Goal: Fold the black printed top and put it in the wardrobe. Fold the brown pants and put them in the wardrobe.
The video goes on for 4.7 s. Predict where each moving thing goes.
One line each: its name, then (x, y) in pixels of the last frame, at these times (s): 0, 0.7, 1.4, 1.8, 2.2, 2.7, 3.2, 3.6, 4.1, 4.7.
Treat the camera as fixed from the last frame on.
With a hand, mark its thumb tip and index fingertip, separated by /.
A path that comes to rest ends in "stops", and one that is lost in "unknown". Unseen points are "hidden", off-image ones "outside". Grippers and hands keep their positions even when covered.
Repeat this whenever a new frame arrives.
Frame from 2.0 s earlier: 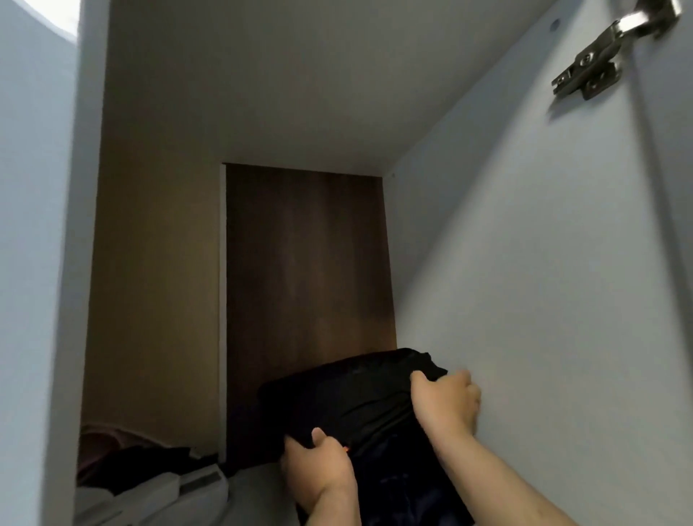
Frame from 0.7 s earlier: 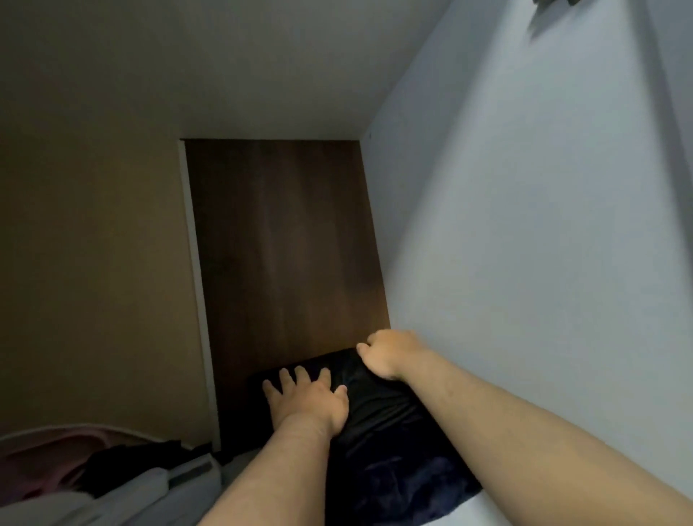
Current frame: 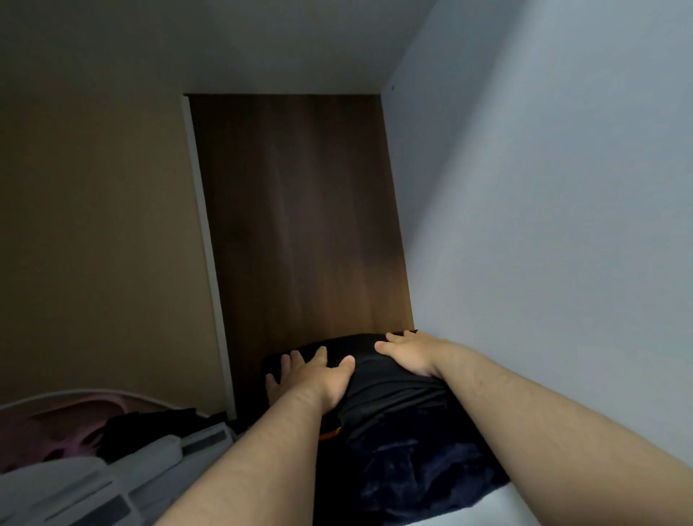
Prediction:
folded black garment with orange stripe: (363, 385) (368, 387) (352, 391) (347, 406) (307, 445) (307, 445) hidden hidden hidden hidden
left hand: (349, 354)/(322, 346) (350, 361)/(330, 347) (376, 415)/(331, 378) (378, 446)/(329, 410) outside/(421, 504) unknown
right hand: (373, 341)/(386, 332) (403, 360)/(407, 340) (416, 412)/(427, 364) (427, 423)/(445, 383) outside unknown

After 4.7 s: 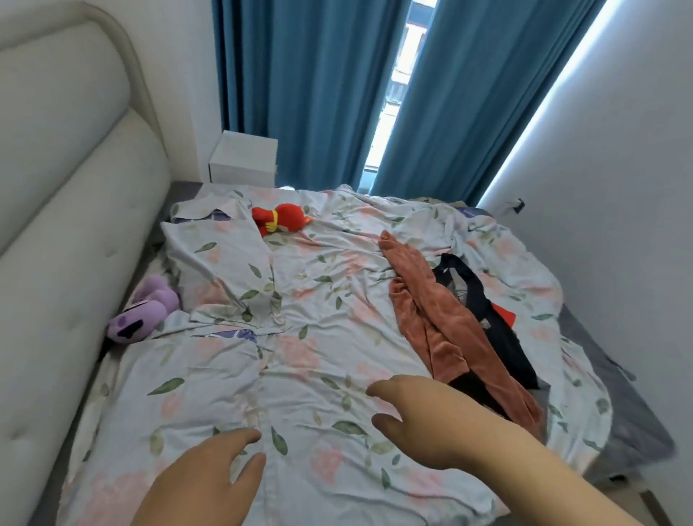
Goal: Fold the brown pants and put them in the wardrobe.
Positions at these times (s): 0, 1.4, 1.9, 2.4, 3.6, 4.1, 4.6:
brown fleece pants: (449, 331) (449, 331) (449, 331) (449, 331) hidden hidden (448, 396)
left hand: (266, 431)/(266, 418) (466, 377)/(456, 369) (461, 379)/(458, 378) (461, 363)/(460, 358) unknown
right hand: (371, 411)/(363, 381) (586, 397)/(569, 381) (562, 410)/(550, 399) (506, 369)/(502, 352) unknown

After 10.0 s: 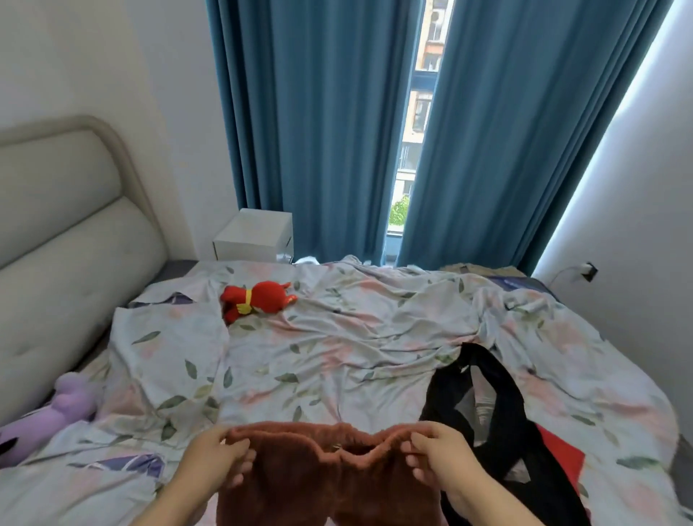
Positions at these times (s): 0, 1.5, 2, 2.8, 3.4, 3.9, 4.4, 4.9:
brown fleece pants: (330, 483) (328, 424) (327, 438) (320, 454) (325, 474) (342, 489) outside (346, 497)
left hand: (245, 445)/(251, 441) (301, 383)/(283, 360) (302, 384)/(289, 363) (303, 384)/(291, 368) (343, 466)/(333, 440) (346, 461)/(335, 444) (396, 459)/(397, 446) outside
right hand: (416, 442)/(401, 439) (350, 386)/(361, 363) (350, 412)/(354, 390) (369, 475)/(371, 446) (377, 473)/(380, 450) outside outside outside

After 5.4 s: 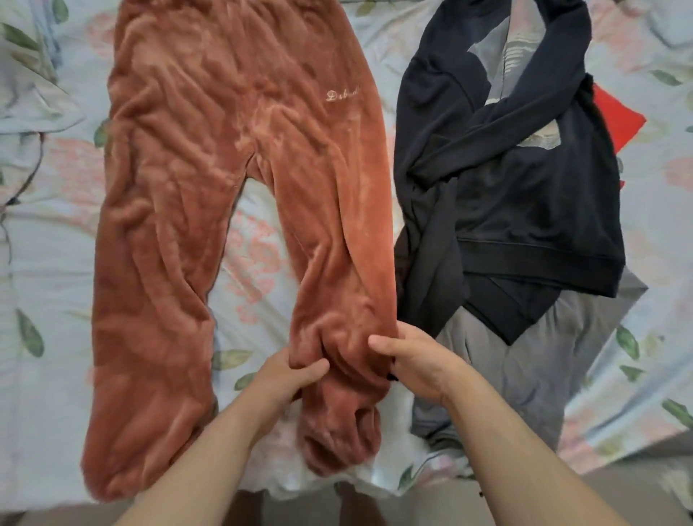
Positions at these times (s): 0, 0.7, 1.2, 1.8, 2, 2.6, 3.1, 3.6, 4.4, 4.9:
brown fleece pants: (249, 179) (243, 192) (267, 182) (289, 201) (274, 207) (161, 208) (161, 230) (161, 255) (144, 294) (173, 274)
left hand: (331, 366)/(328, 356) (303, 444)/(288, 433) (399, 189)/(378, 153) (337, 126)/(325, 114) (309, 93)/(311, 92) (67, 140)/(78, 145) (121, 451)/(115, 442) (122, 503)/(138, 488) (108, 523)/(111, 525) (150, 521)/outside
right hand: (360, 341)/(353, 328) (356, 417)/(371, 432) (371, 365)/(370, 387) (333, 358)/(335, 302) (271, 374)/(268, 296) (73, 385)/(82, 328) (135, 483)/(157, 474) (186, 484)/(169, 470) (159, 520)/outside (213, 462)/(197, 502)

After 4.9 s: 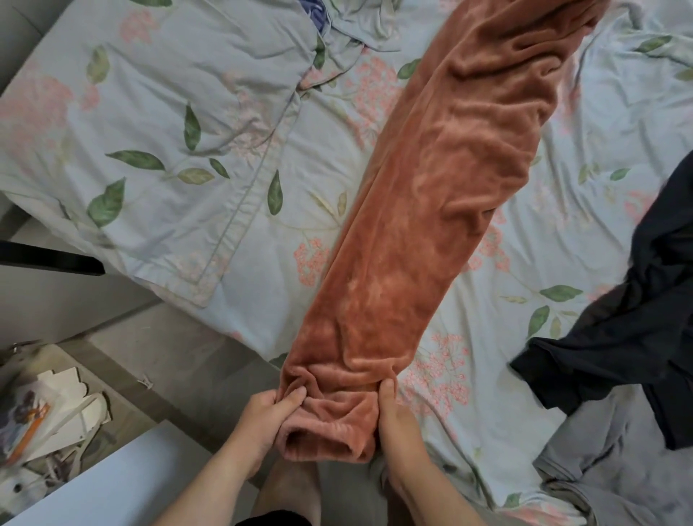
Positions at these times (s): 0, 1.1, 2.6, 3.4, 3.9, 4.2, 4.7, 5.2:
brown fleece pants: (428, 212) (439, 187) (451, 152) (496, 98) (468, 90) (466, 97) (471, 98) (486, 92)
left hand: (307, 392)/(308, 403) (338, 273)/(342, 270) (419, 102)/(412, 107) outside outside (452, 35)/(442, 37) (569, 5)/outside outside
right hand: (380, 378)/(352, 402) (399, 296)/(385, 296) (505, 113)/(516, 87) (519, 130)/(537, 110) (519, 132)/(542, 105) (521, 130)/(543, 104) (522, 127)/(541, 105) (527, 122)/(544, 103)

